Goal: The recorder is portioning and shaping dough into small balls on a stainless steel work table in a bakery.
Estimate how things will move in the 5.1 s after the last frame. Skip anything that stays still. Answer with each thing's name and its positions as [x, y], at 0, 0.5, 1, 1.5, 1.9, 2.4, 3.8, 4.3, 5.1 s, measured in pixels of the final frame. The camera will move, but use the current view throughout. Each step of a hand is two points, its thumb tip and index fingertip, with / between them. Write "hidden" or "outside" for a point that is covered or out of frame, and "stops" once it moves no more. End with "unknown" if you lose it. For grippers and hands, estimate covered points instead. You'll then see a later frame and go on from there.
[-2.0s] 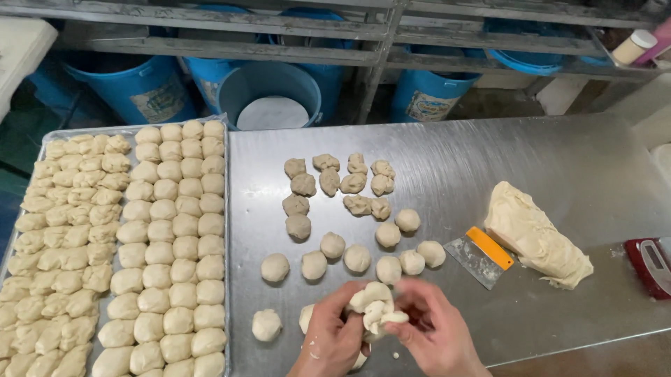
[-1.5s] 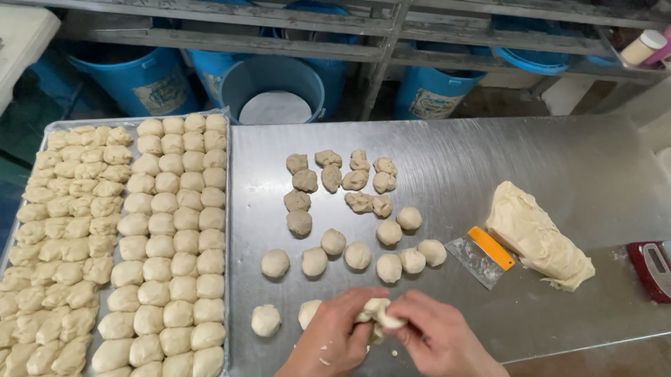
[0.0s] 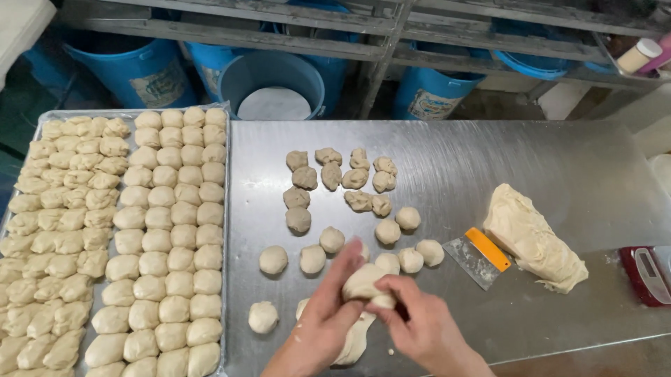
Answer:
round dough ball: [367, 286] [361, 312] [355, 317] [353, 306] [351, 328] [275, 228] stops
small dough portion: [297, 197] [297, 197] [297, 197] [297, 197] [297, 197] [297, 197] [307, 187] [351, 251] [363, 280]
pale dough strip: [354, 340] [354, 340] [354, 340] [354, 340] [354, 340] [345, 326] [361, 325] stops
left hand: [351, 305]/[360, 254] [341, 310]/[355, 279] [326, 284]/[367, 302] [342, 277]/[363, 286] [354, 315]/[367, 300] [336, 289]/[320, 249] [314, 192]/[295, 179] [346, 220]/[352, 242] [371, 286]/[363, 267]
right hand: [377, 309]/[384, 290] [383, 332]/[381, 311] [377, 335]/[374, 311] [371, 314]/[368, 307] [363, 323]/[355, 313] [354, 309]/[358, 293] [396, 319]/[392, 320] [393, 296]/[391, 257] [376, 300]/[379, 279]

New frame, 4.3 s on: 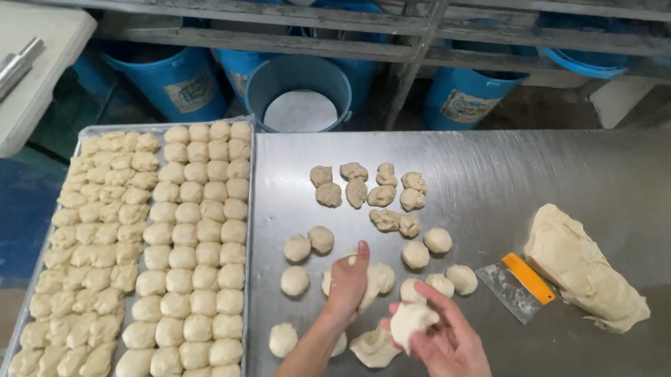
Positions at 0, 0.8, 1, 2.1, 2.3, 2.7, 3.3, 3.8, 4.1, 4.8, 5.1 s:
small dough portion: [366, 285] [375, 327] [375, 332] [379, 334] [384, 342] [377, 337] [381, 339] [382, 333] [376, 356] [367, 353] [368, 352]
left hand: [362, 245]/[369, 267] [386, 330]/[379, 304] [389, 338]/[379, 313] [370, 340]/[377, 312] [361, 340]/[382, 312] [373, 360]/[363, 283] [363, 358]/[383, 318] [367, 349]/[368, 296] outside/[362, 337] [335, 334]/[378, 322] [367, 363]/[378, 332]
right hand: [411, 339]/[410, 291] [392, 346]/[396, 322] [399, 342]/[396, 331] [398, 350]/[400, 319] [401, 362]/[403, 345] [401, 357]/[398, 340] [396, 372]/[405, 338] [384, 363]/[394, 333] [406, 372]/[396, 336] [385, 376]/[381, 353] [388, 348]/[374, 337]

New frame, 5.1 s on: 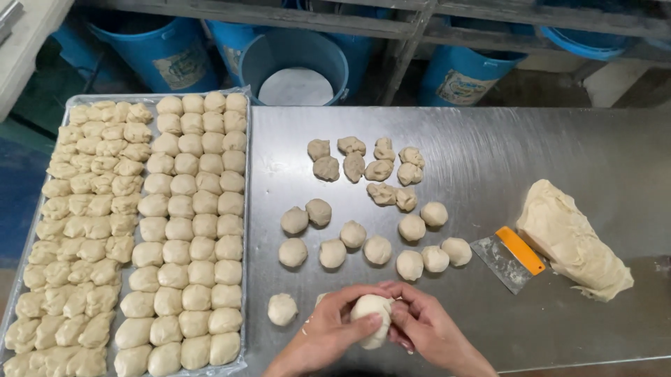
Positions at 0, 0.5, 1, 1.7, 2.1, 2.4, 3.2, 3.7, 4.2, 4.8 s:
small dough portion: [371, 316] [308, 197] [303, 184] stops
small dough portion: [382, 194] [382, 194] [382, 194] [382, 194] [376, 189] [382, 228] [391, 278] [379, 308] [340, 270] [386, 286]
pale dough strip: hidden [371, 310] [355, 320] [369, 315] [369, 315] [369, 315] [369, 315] [369, 315] [367, 313] [395, 320]
left hand: [375, 317]/[384, 292] [354, 247]/[336, 206] [402, 331]/[396, 303] [403, 242]/[395, 232] [373, 197]/[376, 187] [372, 210]/[380, 211] [388, 291]/[376, 270] [388, 313]/[387, 295] [340, 271]/[343, 257] [387, 300]/[389, 268]
right hand: [393, 309]/[379, 300] [392, 298]/[396, 280] [404, 291]/[403, 294] [478, 268]/[462, 287] [462, 296]/[446, 312] [452, 283]/[438, 276] [396, 300]/[409, 267] [400, 328]/[404, 318] [369, 331]/[382, 307] [405, 299]/[408, 277]

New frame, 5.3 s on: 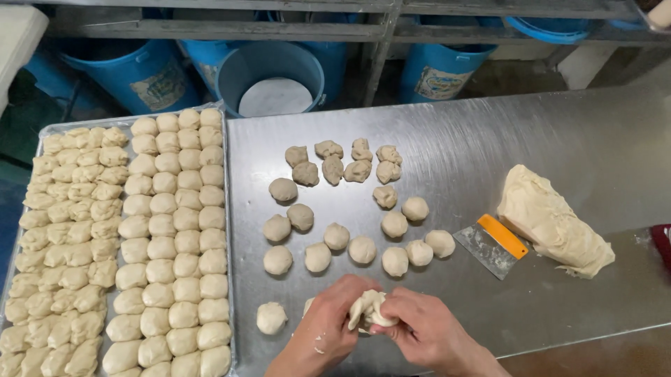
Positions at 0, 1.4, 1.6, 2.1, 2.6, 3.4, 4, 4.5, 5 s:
small dough portion: [370, 309] [379, 283] [376, 275] [365, 314] [353, 317] [355, 221] [359, 225] stops
pale dough strip: [375, 324] [375, 324] [375, 324] hidden hidden [358, 305] [366, 304] [372, 304] [372, 304]
left hand: [364, 316]/[378, 287] [364, 294]/[372, 268] [360, 298]/[364, 258] [342, 318]/[353, 277] [313, 282]/[369, 301] [370, 245]/[356, 208] [395, 329]/[386, 284] [410, 273]/[396, 257] [386, 188]/[384, 185]
right hand: [380, 325]/[387, 314] [382, 310]/[389, 289] [378, 305]/[383, 286] [381, 320]/[381, 308] [376, 334]/[372, 307] [375, 298]/[374, 275] [392, 286]/[387, 294] unknown

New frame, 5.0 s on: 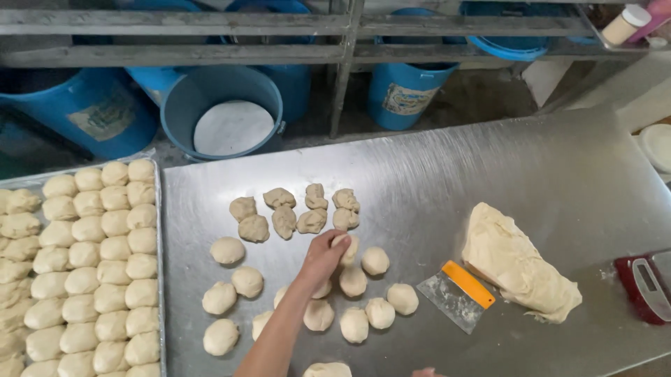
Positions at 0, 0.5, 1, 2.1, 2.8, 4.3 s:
small dough portion: [346, 247] [342, 344] outside outside outside outside
left hand: [349, 243]/[348, 237] [339, 359]/[332, 346] outside outside outside outside
right hand: [433, 361]/[423, 376] [345, 364]/[355, 325] outside outside outside outside

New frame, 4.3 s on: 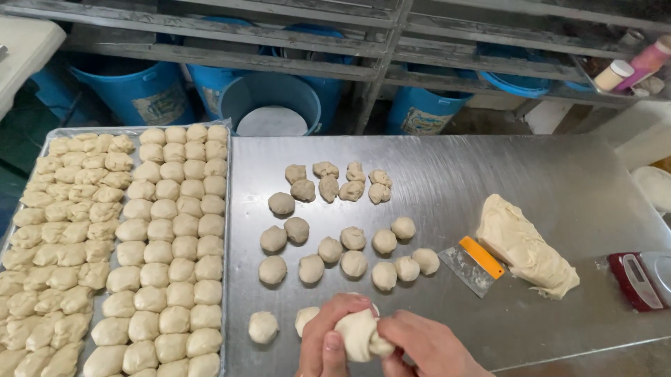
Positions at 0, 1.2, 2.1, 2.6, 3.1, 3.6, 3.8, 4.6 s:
small dough portion: [362, 334] [340, 225] [331, 210] stops
small dough portion: [328, 188] [328, 188] [328, 188] [328, 188] [343, 194] [358, 255] [350, 266] [355, 307]
left hand: [331, 333]/[360, 304] [355, 238]/[342, 210] [369, 327]/[365, 316] [344, 215]/[339, 208] [342, 195]/[332, 184] [351, 265]/[348, 251] [353, 274]/[355, 259] [362, 328]/[364, 281]
right hand: [389, 347]/[382, 326] [396, 302]/[392, 298] [375, 311]/[375, 318] unknown

